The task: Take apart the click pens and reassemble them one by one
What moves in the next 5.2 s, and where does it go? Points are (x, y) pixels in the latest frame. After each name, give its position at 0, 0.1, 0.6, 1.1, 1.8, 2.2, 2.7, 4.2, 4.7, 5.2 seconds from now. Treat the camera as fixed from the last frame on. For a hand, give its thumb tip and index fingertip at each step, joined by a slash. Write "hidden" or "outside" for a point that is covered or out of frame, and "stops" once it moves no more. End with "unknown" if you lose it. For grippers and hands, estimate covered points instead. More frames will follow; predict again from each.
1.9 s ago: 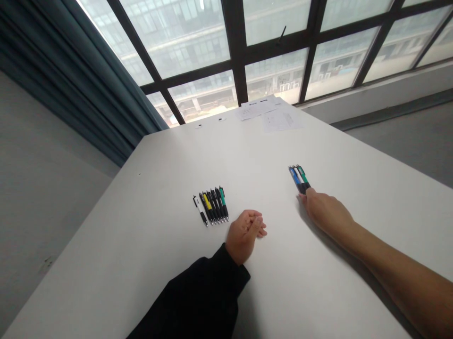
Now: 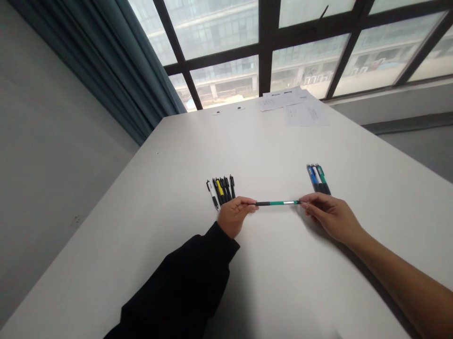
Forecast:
green click pen: (277, 203) (277, 203) (277, 203) (277, 203) (280, 214) (260, 219) (259, 228) (261, 221) stops
left hand: (257, 205)/(255, 203) (256, 203)/(255, 203) (254, 203)/(256, 209) (254, 200)/(254, 216) (269, 221)/(272, 220) (286, 233)/(275, 224) (282, 226)/(271, 242) (281, 221)/(285, 230) (282, 223)/(288, 222) (281, 223)/(288, 221)
right hand: (300, 204)/(299, 203) (300, 203)/(299, 204) (301, 201)/(302, 209) (302, 200)/(308, 215) (300, 202)/(311, 222) (288, 226)/(288, 233) (287, 222)/(289, 236) (287, 223)/(288, 227) (288, 221)/(290, 226) (286, 226)/(287, 222)

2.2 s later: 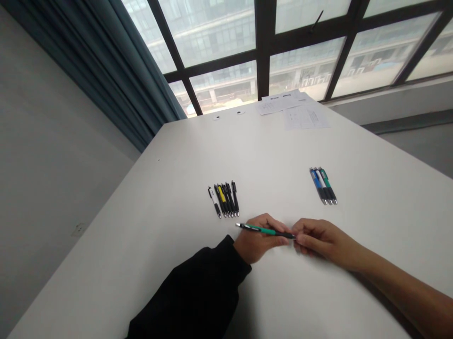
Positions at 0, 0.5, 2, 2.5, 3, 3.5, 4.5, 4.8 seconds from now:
green click pen: (265, 231) (264, 241) (266, 232) (266, 232) (266, 232) (264, 227) (256, 221) (256, 221)
silver pen tip cone: hidden hidden hidden hidden (297, 232) (296, 229) (303, 224) (299, 221)
left hand: (293, 244)/(281, 234) (288, 236)/(277, 253) (286, 231)/(291, 239) (288, 233)/(294, 231) (287, 233)/(293, 230) (285, 228)/(289, 226) (275, 222)/(280, 220) (276, 223)/(281, 221)
right hand: (295, 237)/(294, 243) (293, 231)/(296, 247) (293, 233)/(294, 237) (294, 230)/(296, 235) (292, 236)/(293, 231) (293, 233)/(298, 233) (307, 228)/(304, 230) (303, 228)/(296, 222)

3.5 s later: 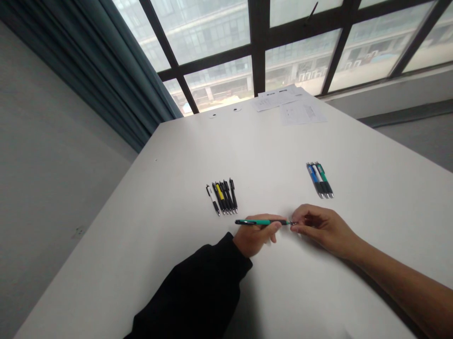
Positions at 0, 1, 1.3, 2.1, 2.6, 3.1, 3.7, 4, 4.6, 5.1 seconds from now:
green click pen: (262, 222) (254, 218) (254, 218) (250, 217) (252, 217) (252, 218) (254, 220) (250, 216) (247, 214) (264, 226)
thin ink refill: hidden hidden hidden hidden hidden hidden (282, 225) (296, 221) (292, 218) (293, 217)
silver pen tip cone: (293, 223) (300, 218) (296, 215) stops
left hand: (282, 222)/(286, 221) (273, 218)/(277, 216) (273, 218)/(278, 216) (275, 220)/(272, 219) (276, 221)/(273, 219) (277, 222)/(274, 219) (281, 226)/(278, 222) (277, 220)/(274, 218) (257, 213)/(261, 214) (289, 234)/(291, 231)
right hand: (290, 227)/(295, 227) (304, 222)/(301, 224) (300, 222)/(293, 216) (307, 224)/(308, 228) (302, 219)/(302, 222) (302, 217)/(303, 220) (303, 229)/(307, 234) (310, 225)/(312, 230) (306, 220)/(310, 226) (297, 236)/(292, 223)

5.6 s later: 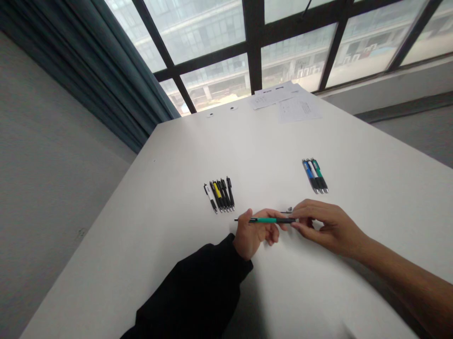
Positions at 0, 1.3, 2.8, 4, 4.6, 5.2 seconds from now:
green click pen: (269, 220) (286, 217) (284, 218) (267, 223) (270, 231) (271, 233)
thin ink refill: (287, 212) (287, 212) hidden (291, 201) (302, 202) (303, 208)
left hand: (249, 205)/(278, 224) (266, 219)/(270, 215) (275, 224)/(275, 217) (271, 216)/(274, 219) (274, 227)/(278, 237) (278, 232)/(282, 239)
right hand: (293, 224)/(289, 223) (307, 220)/(307, 221) (303, 219)/(309, 223) (309, 207)/(313, 208) (322, 189)/(319, 193) (316, 193)/(318, 198)

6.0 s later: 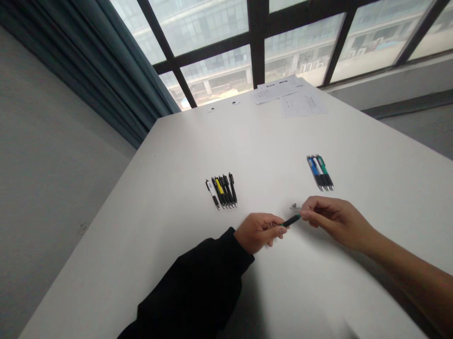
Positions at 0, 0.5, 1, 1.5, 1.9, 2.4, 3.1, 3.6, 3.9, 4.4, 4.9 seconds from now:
silver pen tip cone: (294, 205) (294, 205) (294, 205) (294, 205) (294, 205) (294, 205) (294, 205) (294, 205) (298, 206) (305, 209) (304, 211)
small pen spring: (294, 209) (297, 209) (298, 209) (306, 203) (308, 205) (305, 207) (302, 213) hidden hidden hidden hidden
right hand: (300, 214)/(307, 222) (299, 215)/(302, 220) (300, 211)/(299, 212) (310, 205)/(318, 215) (312, 201)/(321, 215) (308, 203)/(315, 215) (303, 219)/(298, 216) (303, 216)/(298, 211) (298, 214)/(290, 210) (307, 211)/(305, 207) (303, 213)/(302, 209)

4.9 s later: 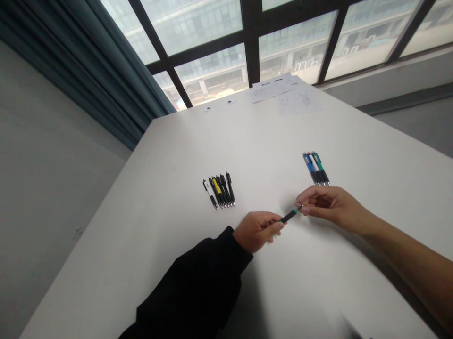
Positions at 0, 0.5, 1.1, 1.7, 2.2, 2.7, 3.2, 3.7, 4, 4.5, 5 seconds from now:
green click pen: (276, 224) (276, 224) (277, 226) (276, 225) (277, 227) (278, 228) (272, 207) (272, 220) (274, 221) (270, 215) (284, 184)
left hand: (285, 225)/(286, 226) (285, 225)/(285, 227) (286, 230)/(285, 232) (285, 228)/(284, 232) (287, 232)/(286, 232) (289, 235)/(288, 231) (256, 197)/(252, 188) (268, 200)/(267, 186) (268, 200)/(268, 190) (264, 196)/(258, 187) (261, 193)/(248, 185)
right hand: (299, 210)/(298, 205) (299, 211)/(296, 207) (294, 213)/(309, 225) (294, 217)/(299, 221) (295, 218)/(312, 227) (291, 221)/(317, 230) (289, 219)/(296, 237) (279, 241)/(278, 244) (281, 243)/(278, 243) (280, 237)/(284, 243) (294, 202)/(300, 211)

